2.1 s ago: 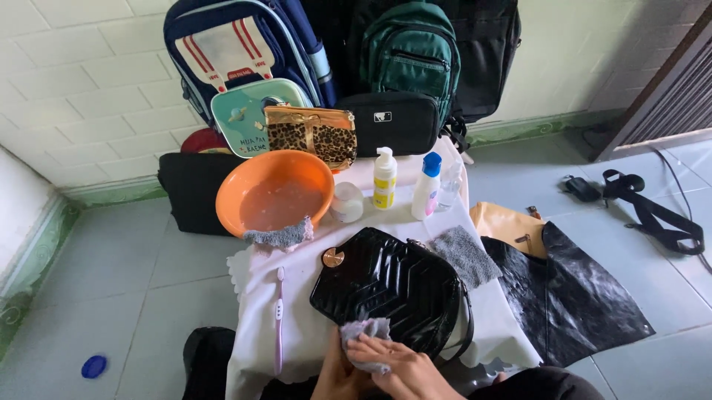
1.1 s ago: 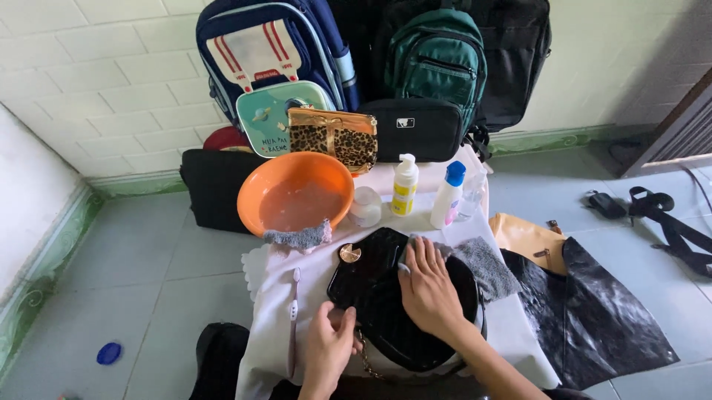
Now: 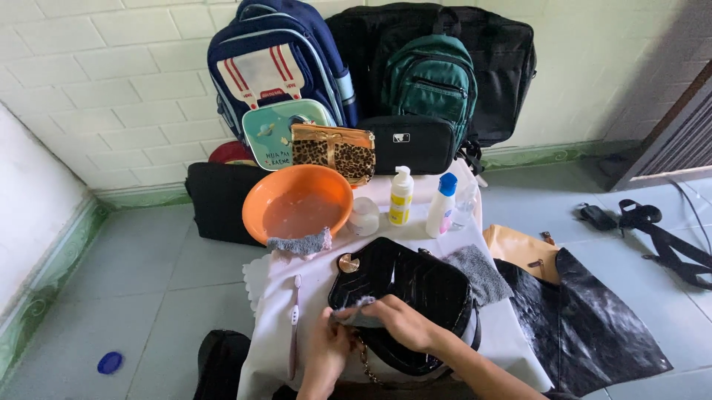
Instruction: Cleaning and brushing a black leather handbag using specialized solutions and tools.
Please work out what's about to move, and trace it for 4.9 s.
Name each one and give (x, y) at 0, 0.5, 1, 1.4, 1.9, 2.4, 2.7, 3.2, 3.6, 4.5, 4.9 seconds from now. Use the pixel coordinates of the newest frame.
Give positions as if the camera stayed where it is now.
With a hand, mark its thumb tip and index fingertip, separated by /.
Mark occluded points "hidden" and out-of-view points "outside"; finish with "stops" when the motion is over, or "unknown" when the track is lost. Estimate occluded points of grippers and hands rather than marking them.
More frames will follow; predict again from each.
grey and pink cleaning cloth: (356, 314) (429, 244) (371, 270) (333, 306) (383, 341) (376, 352) (375, 336) (393, 259) (390, 254) (340, 278) (336, 273)
left hand: (342, 322)/(349, 320) (347, 324)/(343, 314) (345, 326)/(347, 326) (342, 330)/(347, 323) (338, 332)/(356, 321) (378, 348)/(375, 362) (360, 350)/(377, 357) (341, 313)/(330, 304) (344, 313)/(337, 292) (340, 314)/(343, 296) (339, 311)/(344, 294)
right hand: (371, 307)/(343, 313) (431, 265)/(424, 247) (352, 305)/(351, 277) (340, 304)/(315, 306) (404, 306)/(366, 306) (394, 370)/(391, 331) (392, 355)/(384, 321) (382, 277)/(373, 257) (380, 271)/(375, 248) (348, 294)/(328, 282) (347, 285)/(332, 277)

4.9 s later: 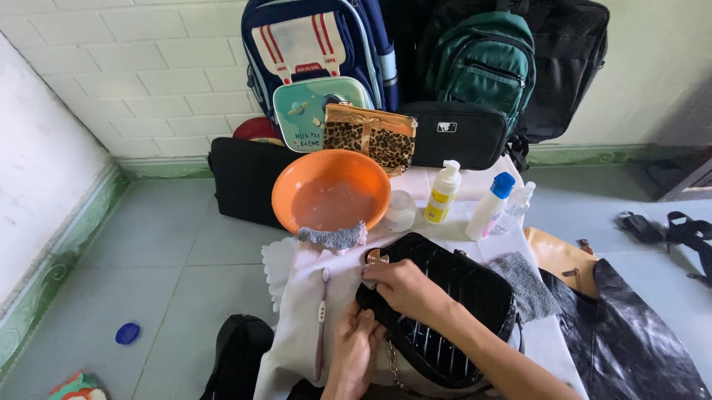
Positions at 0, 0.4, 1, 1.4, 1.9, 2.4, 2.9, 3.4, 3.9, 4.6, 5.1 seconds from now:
black quilted leather handbag: (438, 309) (442, 312) (465, 321) (460, 323) (464, 332) (463, 327) (455, 324) stops
grey and pink cleaning cloth: (372, 273) (377, 300) (415, 330) (459, 363) (452, 297) (447, 377) (455, 276) (431, 366) (504, 334) (476, 326) (502, 320)
left hand: (370, 312)/(374, 294) (372, 319)/(376, 296) (384, 333)/(388, 295) (379, 323)/(382, 291) (399, 305)/(410, 292) (387, 302)/(394, 281) (379, 300)/(383, 280) (377, 305)/(380, 283) (380, 305)/(383, 283) (379, 305)/(380, 282) (378, 303)/(378, 281)
right hand: (383, 287)/(366, 276) (392, 315)/(371, 309) (444, 354)/(414, 355) (489, 371)/(463, 363) (467, 318)/(457, 291) outside/(443, 395) (461, 285)/(457, 272) (463, 386)/(424, 374) (524, 335)/(516, 318) (490, 357)/(468, 334) (523, 348)/(510, 322)

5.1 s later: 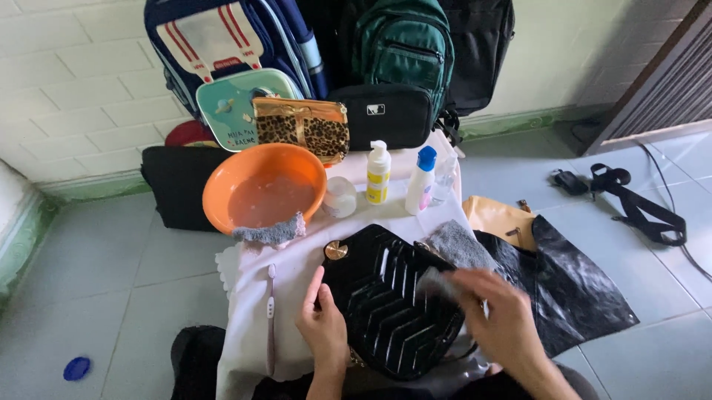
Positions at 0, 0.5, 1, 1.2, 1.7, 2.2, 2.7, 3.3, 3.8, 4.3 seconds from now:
grey and pink cleaning cloth: (438, 284) (363, 356) (379, 262) (375, 240) (347, 249) (333, 249) (329, 257) (373, 254) (425, 316) (409, 268)
left hand: (324, 290)/(323, 269) (323, 292)/(321, 270) (328, 291)/(322, 269) (326, 291)/(324, 269) (328, 292)/(323, 274) (330, 290)/(300, 279) (329, 291)/(302, 278) (327, 292)/(302, 274) (325, 293)/(306, 272) (325, 293)/(308, 273)
right hand: (458, 307)/(445, 285) (388, 374)/(367, 357) (388, 281)/(370, 270) (387, 256)/(370, 244) (360, 265)/(340, 258) (354, 264)/(326, 261) (348, 277)/(323, 274) (370, 279)/(350, 274) (447, 325)/(421, 324) (423, 291)/(403, 277)

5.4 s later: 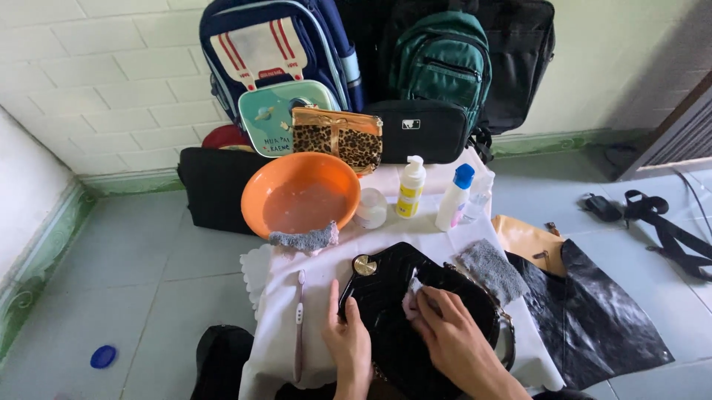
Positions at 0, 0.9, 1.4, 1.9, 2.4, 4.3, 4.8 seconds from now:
black quilted leather handbag: (414, 318) (414, 320) (413, 318) (409, 321) (396, 296) stops
grey and pink cleaning cloth: (413, 300) (400, 326) (446, 304) (440, 388) (437, 350) (294, 206) (293, 215)
left hand: (352, 306)/(338, 283) (349, 307)/(337, 285) (349, 302)/(337, 285) (345, 308)/(334, 288) (457, 375)/(436, 337) (295, 190)/(288, 202) (283, 211)/(288, 210)
right hand: (413, 332)/(416, 301) (412, 357)/(391, 338) (459, 330)/(438, 312) (445, 398)/outside (447, 348)/(448, 346) unknown

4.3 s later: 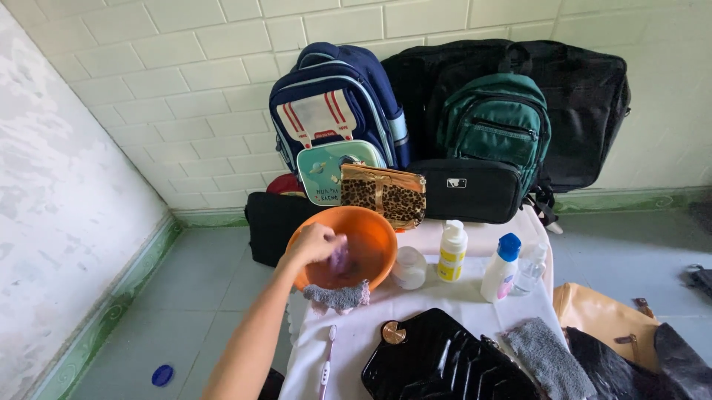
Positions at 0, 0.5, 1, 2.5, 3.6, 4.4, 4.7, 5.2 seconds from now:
grey and pink cleaning cloth: (338, 256) (339, 262) (342, 252) (349, 251) (327, 227) (328, 234) (341, 229) (335, 242)
left hand: (340, 240)/(333, 251) (329, 258)/(334, 257) (343, 235)/(344, 236) (328, 253)/(334, 253) (324, 209)/(325, 206) (340, 248)/(332, 222) (353, 238)/(344, 240) (342, 233)/(343, 245)

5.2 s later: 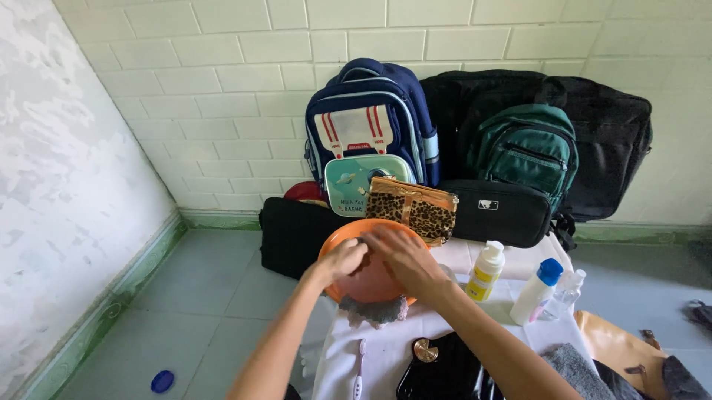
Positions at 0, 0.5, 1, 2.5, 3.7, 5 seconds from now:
grey and pink cleaning cloth: (362, 258) (375, 259) (369, 235) (340, 187) (327, 234) (315, 294)
left hand: (367, 249)/(366, 261) (356, 271)/(359, 270) (371, 228)/(362, 249) (345, 200)/(335, 206) (338, 244)/(328, 257) (294, 299)/(307, 310)
right hand: (387, 259)/(363, 235) (380, 263)/(384, 258) (383, 255)/(378, 224) (386, 216)/(387, 221) (345, 266)/(356, 252) (339, 281)/(330, 271)

